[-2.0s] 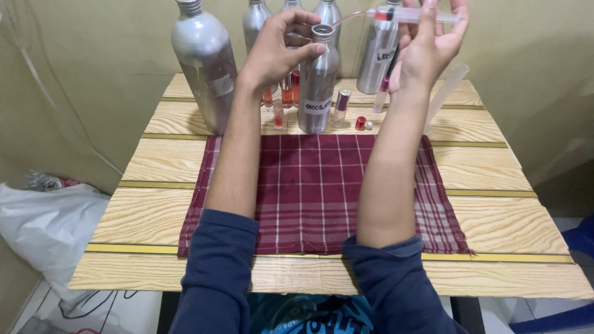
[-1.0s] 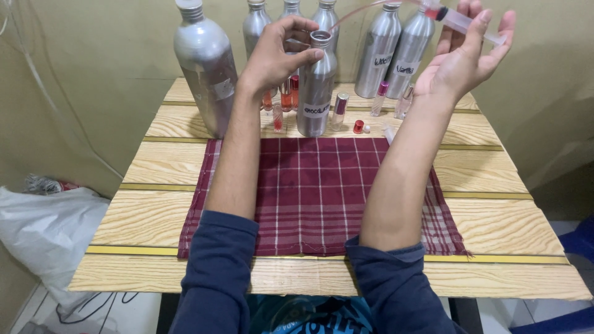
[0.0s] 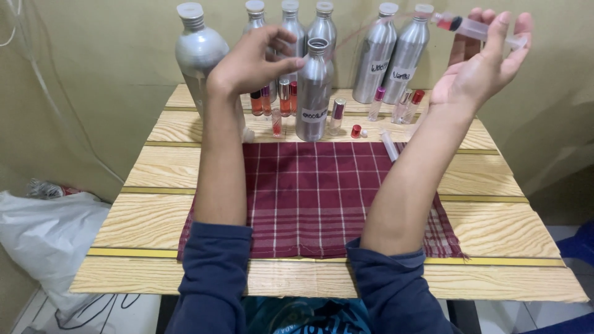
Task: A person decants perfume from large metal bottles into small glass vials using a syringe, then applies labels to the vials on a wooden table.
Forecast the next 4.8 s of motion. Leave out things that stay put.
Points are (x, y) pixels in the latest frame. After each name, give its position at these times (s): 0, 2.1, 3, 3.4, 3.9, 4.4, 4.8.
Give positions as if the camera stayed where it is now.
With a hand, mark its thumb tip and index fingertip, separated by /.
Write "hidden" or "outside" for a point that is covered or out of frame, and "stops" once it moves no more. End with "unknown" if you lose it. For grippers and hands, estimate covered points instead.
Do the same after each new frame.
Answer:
clear syringe with long tube: (475, 30) (430, 45) (429, 48) stops
translucent bottle cap: (248, 135) hidden hidden (325, 39) stops
left hand: (303, 64)/(296, 43) (259, 118)/(270, 92) (314, 39)/(336, 1) (313, 52)/(344, 29) (328, 37)/(324, 22) (335, 41)/(323, 30) (336, 40)/(326, 30)
right hand: (507, 15)/(526, 15) (447, 19)/(466, 10) (444, 23)/(462, 14) stops

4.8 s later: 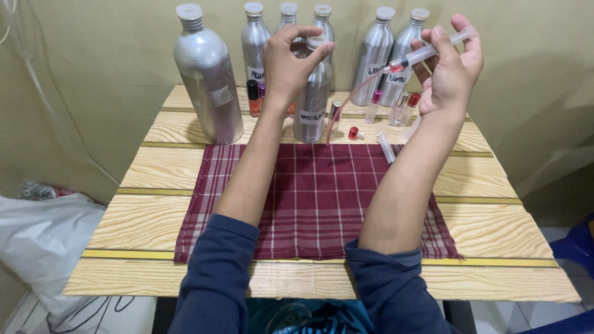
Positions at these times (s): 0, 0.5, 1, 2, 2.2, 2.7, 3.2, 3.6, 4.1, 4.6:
clear syringe with long tube: (421, 54) (425, 53) (428, 54) (430, 55) (431, 54) (431, 54) (431, 55) (443, 52) (467, 65) (491, 108)
left hand: (332, 43)/(322, 33) (327, 41)/(318, 30) (317, 40)/(322, 32) (320, 39)/(321, 32) (316, 38)/(320, 35) (311, 40)/(324, 35) (318, 41)/(320, 32) (321, 41)/(313, 37) (349, 45)/(338, 29) (354, 58)/(349, 44)
right hand: (436, 28)/(454, 20) (442, 28)/(459, 19) (445, 29)/(461, 20) (448, 29)/(465, 21) (448, 29)/(465, 20) (448, 29)/(465, 21) (449, 30)/(465, 22) (463, 27)/(479, 20) (489, 39)/(506, 29) (508, 93)/(508, 95)

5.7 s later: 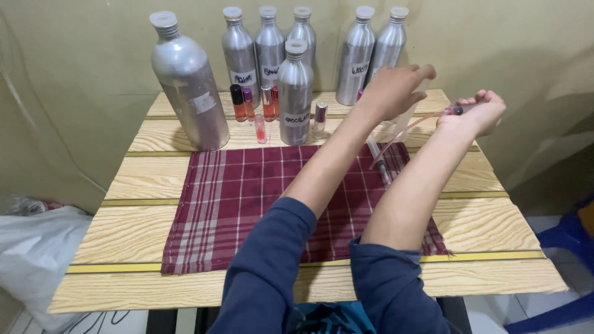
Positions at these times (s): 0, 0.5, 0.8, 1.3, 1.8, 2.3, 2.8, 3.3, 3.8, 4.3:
clear syringe with long tube: (464, 109) (475, 105) (481, 83) (459, 56) (438, 41) (428, 26) (427, 34) (418, 38) (398, 35) (387, 30)
clear plastic measuring cylinder: (406, 115) (358, 103) (311, 136) (313, 139) (311, 136) stops
left hand: (425, 96)/(432, 76) (369, 78)/(373, 53) (321, 121)/(323, 86) (318, 159)/(317, 137) (315, 167)/(316, 137) (318, 171)/(314, 144) stops
right hand: (482, 97)/(482, 100) (494, 92)/(493, 96) (520, 79)/(507, 83) (507, 45)/(516, 56) (470, 15)/(505, 15) (434, 9)/(466, 1) (440, 12)/(461, 4) (445, 10)/(445, 9) (428, 3)/(420, 22) outside

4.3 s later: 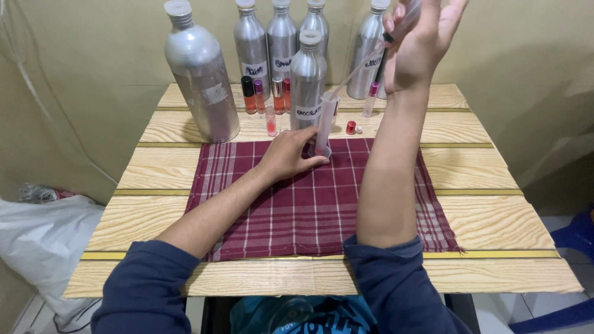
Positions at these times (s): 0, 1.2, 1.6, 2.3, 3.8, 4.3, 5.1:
clear syringe with long tube: (405, 20) (392, 29) (397, 28) (394, 28) (393, 29) (389, 22) (381, 30)
right hand: outside outside outside outside outside outside outside/(392, 6)

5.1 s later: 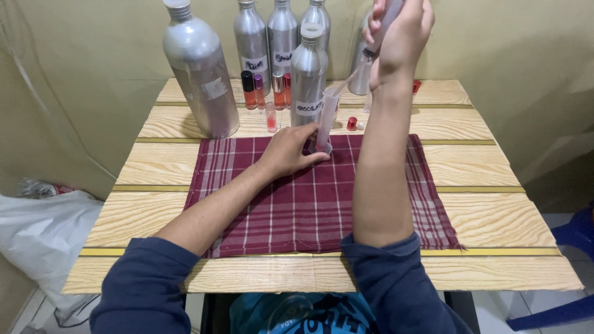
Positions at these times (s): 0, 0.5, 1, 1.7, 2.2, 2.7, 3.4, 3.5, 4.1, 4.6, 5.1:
clear syringe with long tube: (384, 24) (385, 24) (389, 16) (387, 23) (379, 16) (363, 28) (378, 21) (376, 22) (360, 19) (354, 22) (380, 24)
right hand: outside outside/(400, 0) outside/(394, 20) outside/(401, 9) outside outside outside/(391, 12) outside/(393, 11) outside outside/(358, 5) outside/(399, 10)

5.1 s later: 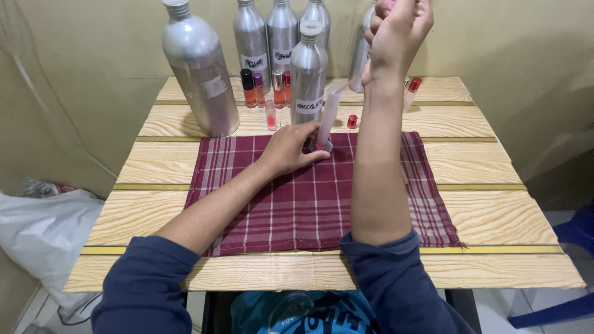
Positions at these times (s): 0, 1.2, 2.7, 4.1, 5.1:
clear syringe with long tube: (381, 20) (377, 23) (375, 27) (371, 29) (386, 25)
right hand: outside/(399, 6) outside/(400, 6) outside/(394, 4) outside/(391, 4) outside

